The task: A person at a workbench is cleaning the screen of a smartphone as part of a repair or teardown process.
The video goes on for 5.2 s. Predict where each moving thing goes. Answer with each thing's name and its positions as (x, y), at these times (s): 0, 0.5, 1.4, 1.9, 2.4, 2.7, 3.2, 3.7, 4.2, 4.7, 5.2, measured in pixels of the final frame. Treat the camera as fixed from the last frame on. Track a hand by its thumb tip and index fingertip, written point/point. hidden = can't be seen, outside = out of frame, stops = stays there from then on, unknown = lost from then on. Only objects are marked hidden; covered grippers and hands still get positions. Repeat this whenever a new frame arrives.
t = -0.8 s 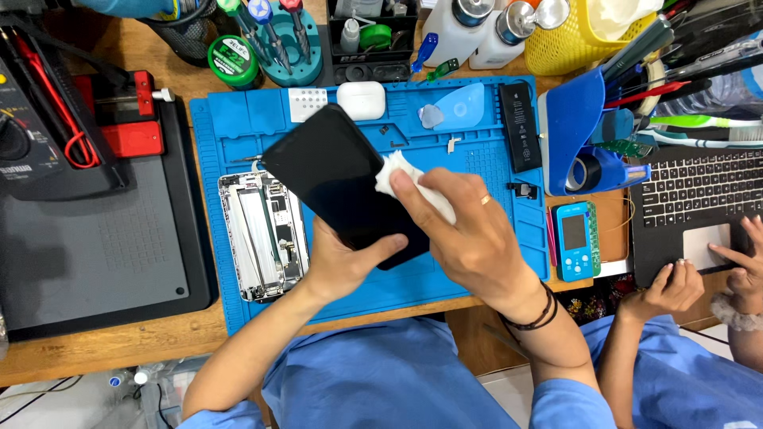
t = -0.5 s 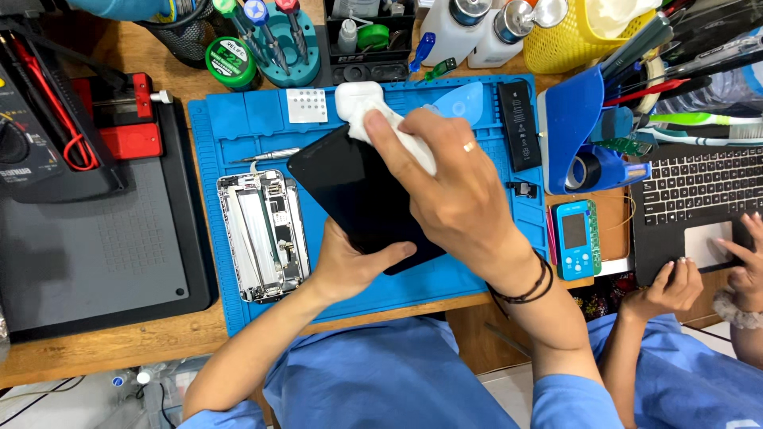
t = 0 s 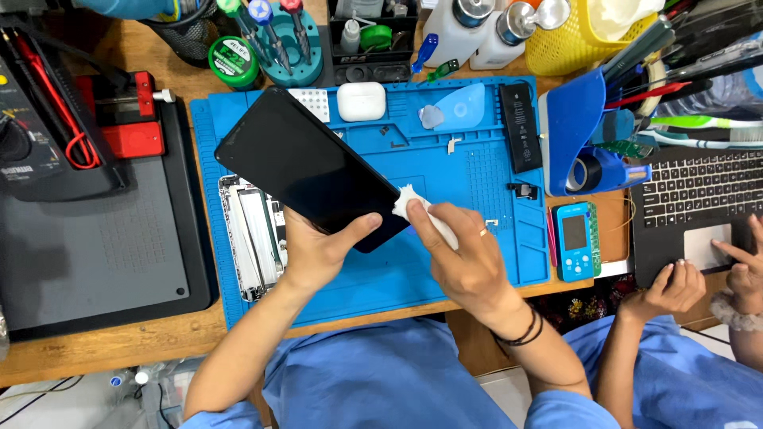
black smartphone: (312, 169) (317, 169) (350, 176) (357, 175) (348, 170) (399, 201) (388, 194) (375, 177) (299, 149) (315, 158) (333, 172)
white cleaning wipe: (423, 214) (399, 231) (445, 191) (400, 194) (415, 208) (446, 118) (383, 152) (425, 160) (403, 244) (423, 210) (409, 226)
left hand: (375, 215)/(362, 176) (373, 202)/(343, 169) (399, 222)/(385, 209) (394, 224)/(384, 190) (388, 218)/(375, 179) (415, 245)/(405, 202) (398, 231)/(390, 202) (391, 228)/(379, 193) (353, 194)/(316, 155) (363, 200)/(322, 156) (382, 216)/(349, 175)
right hand: (433, 225)/(404, 206) (408, 252)/(394, 227) (465, 158)/(461, 169) (373, 172)/(402, 165) (396, 198)/(426, 181) (426, 91)/(464, 91) (365, 140)/(386, 134) (426, 122)/(424, 143) (408, 227)/(415, 234) (421, 192)/(429, 198) (398, 197)/(416, 200)

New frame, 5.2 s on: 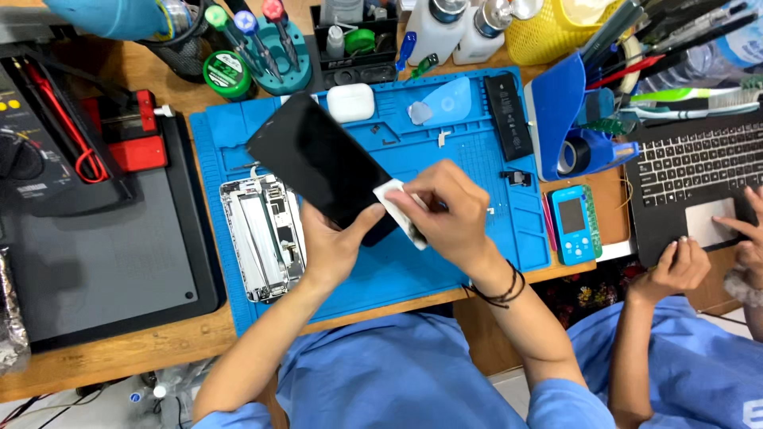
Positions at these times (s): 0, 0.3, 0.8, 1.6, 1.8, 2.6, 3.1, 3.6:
black smartphone: (327, 168) (375, 192) (283, 159) (316, 168) (317, 165) (325, 166) (329, 165) (343, 174)
white cleaning wipe: (401, 212) (391, 148) (414, 229) (408, 225) (408, 225) (408, 225) hidden hidden
left hand: (377, 208)/(342, 171) (410, 231)/(382, 188) (349, 196)/(299, 154) (371, 214)/(341, 174) (369, 211)/(345, 174) (371, 210)/(353, 181) (380, 211)/(352, 174) (390, 218)/(356, 177)
right hand: (388, 184)/(406, 186) (375, 115)/(399, 125) (400, 203)/(408, 201) (377, 217)/(379, 203) (377, 211)/(380, 200) (378, 217)/(381, 202) (396, 217)/(396, 192) (402, 214)/(407, 194)

